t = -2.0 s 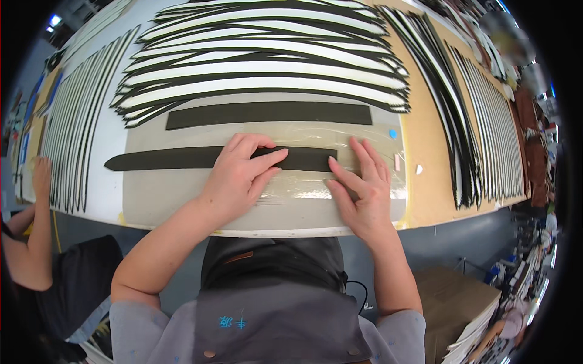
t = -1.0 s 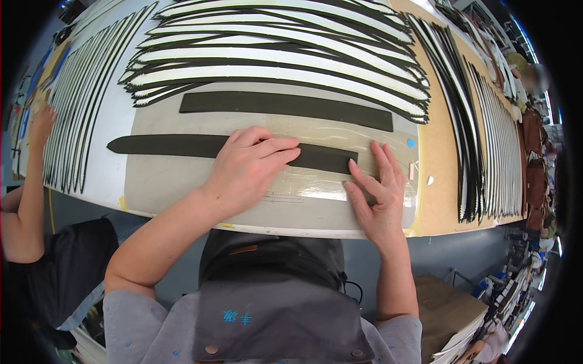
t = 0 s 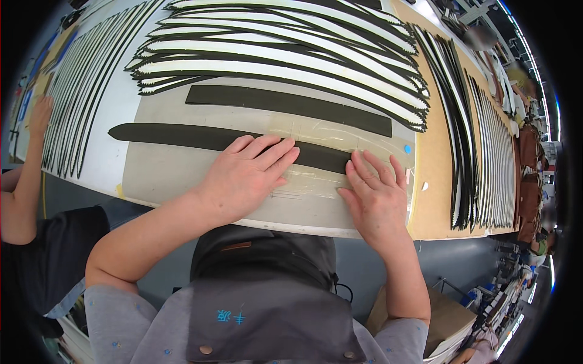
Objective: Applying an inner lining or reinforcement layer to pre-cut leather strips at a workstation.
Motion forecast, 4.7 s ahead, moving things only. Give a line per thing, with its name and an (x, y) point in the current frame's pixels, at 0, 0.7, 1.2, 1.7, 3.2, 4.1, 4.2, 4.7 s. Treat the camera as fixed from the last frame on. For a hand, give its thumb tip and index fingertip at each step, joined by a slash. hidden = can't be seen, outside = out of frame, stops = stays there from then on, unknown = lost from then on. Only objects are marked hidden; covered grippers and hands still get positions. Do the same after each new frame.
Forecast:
black leather strip with white lining and folded end: (230, 140) (238, 142) (235, 139) (220, 134) (219, 134) (228, 134) stops
small white marking chalk: (425, 186) (425, 186) (425, 186) (421, 175) (283, 161) (420, 192) (432, 189) (432, 189)
left hand: (276, 182)/(296, 154) (272, 182)/(288, 153) (275, 175)/(294, 150) (290, 179)/(300, 153) (292, 177)/(300, 154) (292, 172)/(301, 151) (288, 163)/(297, 150) (291, 162)/(297, 153)
right hand: (346, 191)/(351, 165) (338, 193)/(345, 167) (428, 179)/(434, 172) (420, 164)/(423, 161) (312, 151)/(317, 150) (434, 174)/(435, 174) (433, 173)/(436, 171) (331, 160)/(351, 145)

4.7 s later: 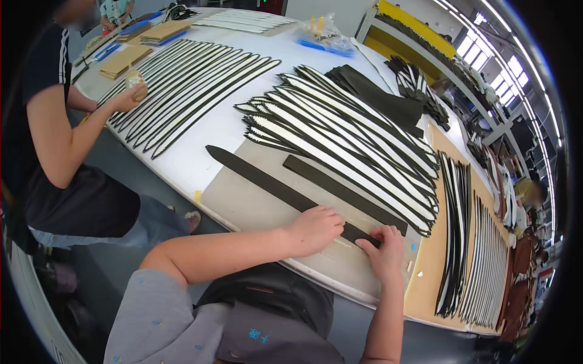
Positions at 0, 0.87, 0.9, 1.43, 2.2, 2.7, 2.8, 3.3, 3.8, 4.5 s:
black leather strip with white lining and folded end: (293, 197) (329, 192) (336, 191) (328, 206) (329, 224) (339, 227) (339, 227) (340, 227) (339, 225) (327, 225)
left hand: (330, 236)/(336, 231) (361, 233)/(382, 212) (369, 229)/(395, 210) (315, 157)/(324, 154) (276, 225)/(283, 225) (318, 241)/(335, 228) (319, 242)/(335, 228) (321, 241)/(336, 227) (324, 240)/(337, 227) (322, 244)/(332, 235)
right hand: (357, 243)/(374, 236) (396, 258)/(404, 255) (405, 264)/(414, 260) (376, 245)/(385, 224) (369, 275)/(379, 260) (370, 271)/(387, 254) (370, 271)/(388, 255) (376, 271)/(398, 255) (378, 269)/(405, 253) (380, 274)/(402, 259)

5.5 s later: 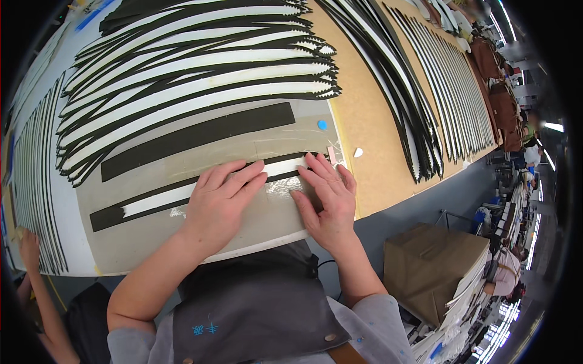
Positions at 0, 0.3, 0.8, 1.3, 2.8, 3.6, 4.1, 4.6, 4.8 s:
black leather strip with white lining and folded end: (210, 187) (208, 187) (202, 185) (199, 188) (185, 191) (169, 194) stops
left hand: (242, 196)/(261, 176) (241, 194)/(260, 174) (243, 194)/(256, 175) (246, 196)/(260, 174) (242, 187)/(259, 166) (235, 195)/(236, 172) (233, 193)/(237, 172) (220, 197)/(224, 163) (211, 198)/(217, 178)
right hand: (297, 192)/(303, 169) (298, 193)/(302, 167) (301, 190)/(306, 168) (302, 184)/(309, 155) (274, 192)/(261, 166) (246, 216)/(246, 176) (240, 223)/(241, 179) (246, 219)/(245, 179) (246, 218)/(244, 176)

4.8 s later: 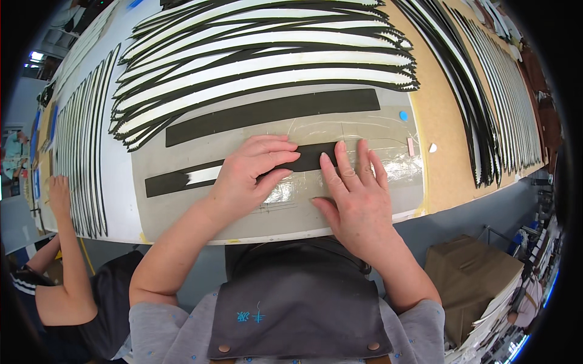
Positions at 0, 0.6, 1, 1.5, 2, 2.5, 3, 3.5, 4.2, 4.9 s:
left hand: (286, 176)/(296, 156) (288, 170)/(299, 154) (285, 168)/(299, 157) (286, 177)/(304, 160) (288, 173)/(303, 161) (278, 179)/(307, 163) (286, 184)/(314, 161) (315, 196)/(315, 158) (289, 187)/(288, 159) (284, 165)/(290, 157)
right hand: (319, 200)/(325, 157) (320, 205)/(327, 160) (332, 201)/(325, 160) (330, 199)/(326, 162) (363, 151)/(361, 139) (338, 160)/(364, 153) (339, 170)/(368, 152) (332, 194)/(327, 151) (353, 160)/(346, 134) (347, 160)/(344, 154)

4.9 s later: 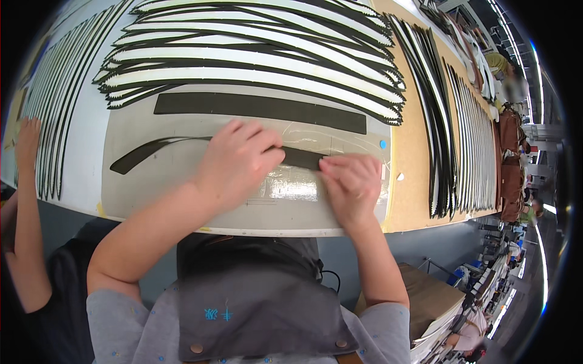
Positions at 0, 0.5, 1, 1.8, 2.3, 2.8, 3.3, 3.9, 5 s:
black leather strip with white lining and folded end: (219, 144) (218, 157) (219, 156) (219, 155) (217, 156) (220, 154) (217, 147) stops
small white marking chalk: (401, 177) (401, 177) (401, 177) (401, 177) (401, 177) (396, 174) (310, 155) (284, 142) (282, 166)
left hand: (268, 162)/(275, 155) (261, 175)/(274, 163) (263, 173)/(275, 162) (254, 174)/(252, 162) (250, 172)/(261, 159) (250, 169)/(261, 158) (253, 172)/(268, 158) (262, 173)/(274, 162) (262, 172)/(271, 161)
right hand: (324, 170)/(324, 164) (317, 189)/(317, 168) (316, 188)/(318, 169) (319, 186)/(319, 170) (320, 188)/(319, 168) (398, 177)/(404, 176) (312, 150)/(317, 147) (285, 139)/(290, 138) (287, 158)/(295, 159)

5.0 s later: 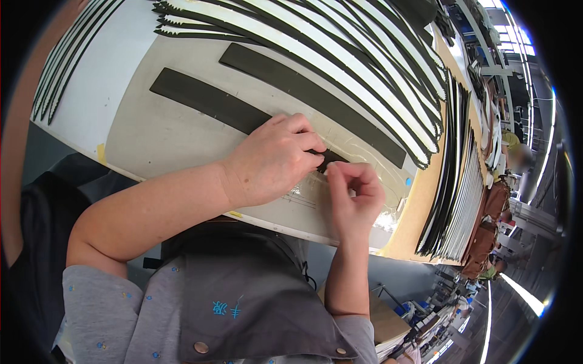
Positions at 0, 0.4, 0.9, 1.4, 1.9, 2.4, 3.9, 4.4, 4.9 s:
black leather strip with white lining and folded end: (255, 121) (256, 123) (256, 120) (269, 138) (306, 105) stops
small white marking chalk: (326, 171) (333, 151) (356, 172) (373, 189) (386, 203) (386, 203) (392, 216) (396, 222) (396, 222)
black leather strip with white lining and pointed ends: hidden hidden hidden hidden (318, 46) (336, 39) (291, 150) (299, 152) (298, 150)
left hand: (304, 170)/(317, 162) (304, 170)/(319, 162) (294, 168)/(307, 156) (176, 113)/(180, 84) (290, 51)/(293, 40) (321, 32)/(320, 25) (344, 193)/(364, 192) stops
right hand: (332, 165)/(339, 168) (338, 147)/(343, 150) (390, 182)/(392, 180) (354, 188)/(368, 176) (410, 146)/(421, 143) (419, 125)/(431, 130) (386, 223)/(392, 218) (345, 216)/(377, 193) (346, 215)/(379, 193)

